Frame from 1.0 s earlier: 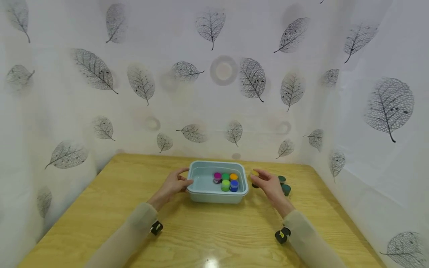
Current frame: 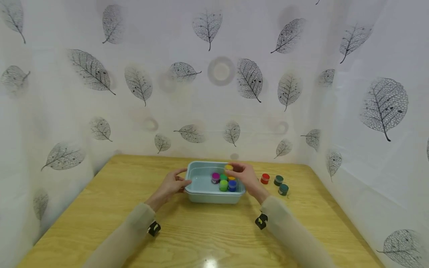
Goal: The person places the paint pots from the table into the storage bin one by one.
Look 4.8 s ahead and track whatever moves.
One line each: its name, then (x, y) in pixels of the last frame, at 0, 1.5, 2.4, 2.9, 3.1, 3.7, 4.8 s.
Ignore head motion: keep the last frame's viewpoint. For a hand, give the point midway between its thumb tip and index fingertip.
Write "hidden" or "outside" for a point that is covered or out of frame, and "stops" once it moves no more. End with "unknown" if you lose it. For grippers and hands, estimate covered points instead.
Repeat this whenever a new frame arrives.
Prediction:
ochre yellow paint pot: (229, 170) (216, 180) (216, 182) stops
right hand: (226, 168) (213, 180) (214, 182) (214, 183) (214, 183) (214, 181) (231, 170)

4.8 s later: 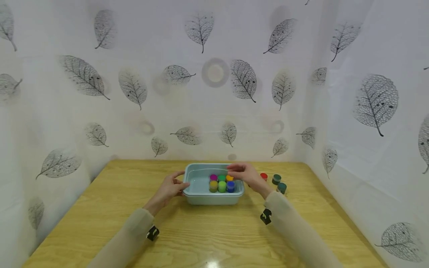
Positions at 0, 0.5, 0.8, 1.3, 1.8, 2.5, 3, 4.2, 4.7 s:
dark teal paint pot: (282, 188) (282, 188) (282, 188) (282, 188) (282, 188) (282, 188) (280, 188) (273, 184) (261, 182)
right hand: (228, 171) (237, 170) (242, 172) (259, 177) (274, 173) (281, 179) (279, 185) (272, 182) (261, 180)

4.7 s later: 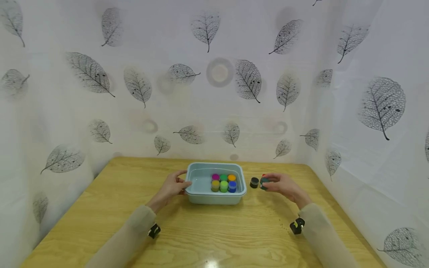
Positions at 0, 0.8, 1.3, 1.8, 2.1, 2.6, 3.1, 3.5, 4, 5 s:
dark teal paint pot: (264, 183) (246, 174) (231, 173) (221, 175) (217, 176) (212, 176) (210, 175) (207, 176) (207, 178) (207, 180)
right hand: (264, 181) (245, 172) (229, 173) (218, 174) (215, 176) (210, 176) (208, 174) (205, 175) stops

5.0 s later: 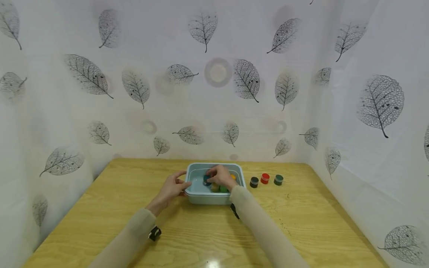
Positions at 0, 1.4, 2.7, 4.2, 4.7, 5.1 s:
right hand: (206, 178) (218, 172) (251, 174) (249, 178) (247, 176) (248, 173)

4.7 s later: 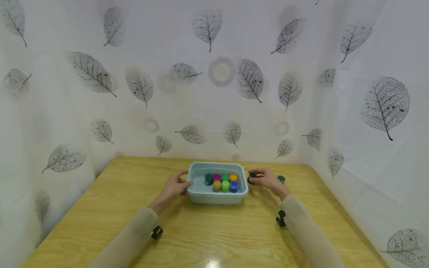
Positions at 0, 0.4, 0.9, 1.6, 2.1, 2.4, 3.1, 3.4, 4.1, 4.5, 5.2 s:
black paint pot: (252, 178) (253, 175) (249, 171) (242, 169) (234, 168) (225, 170) (213, 172) (208, 176) (202, 178) stops
right hand: (249, 176) (250, 173) (246, 169) (240, 169) (232, 169) (222, 171) (209, 173) (205, 176) (200, 178) stops

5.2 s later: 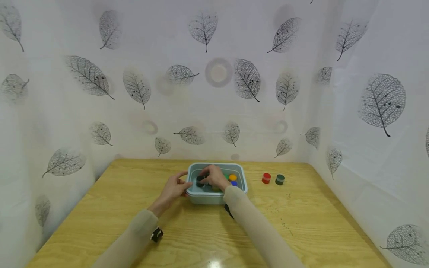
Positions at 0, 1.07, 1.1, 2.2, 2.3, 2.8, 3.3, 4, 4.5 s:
right hand: (199, 179) (200, 178) (200, 178) (221, 169) (224, 168) (240, 169) (255, 169) (274, 172) (279, 175)

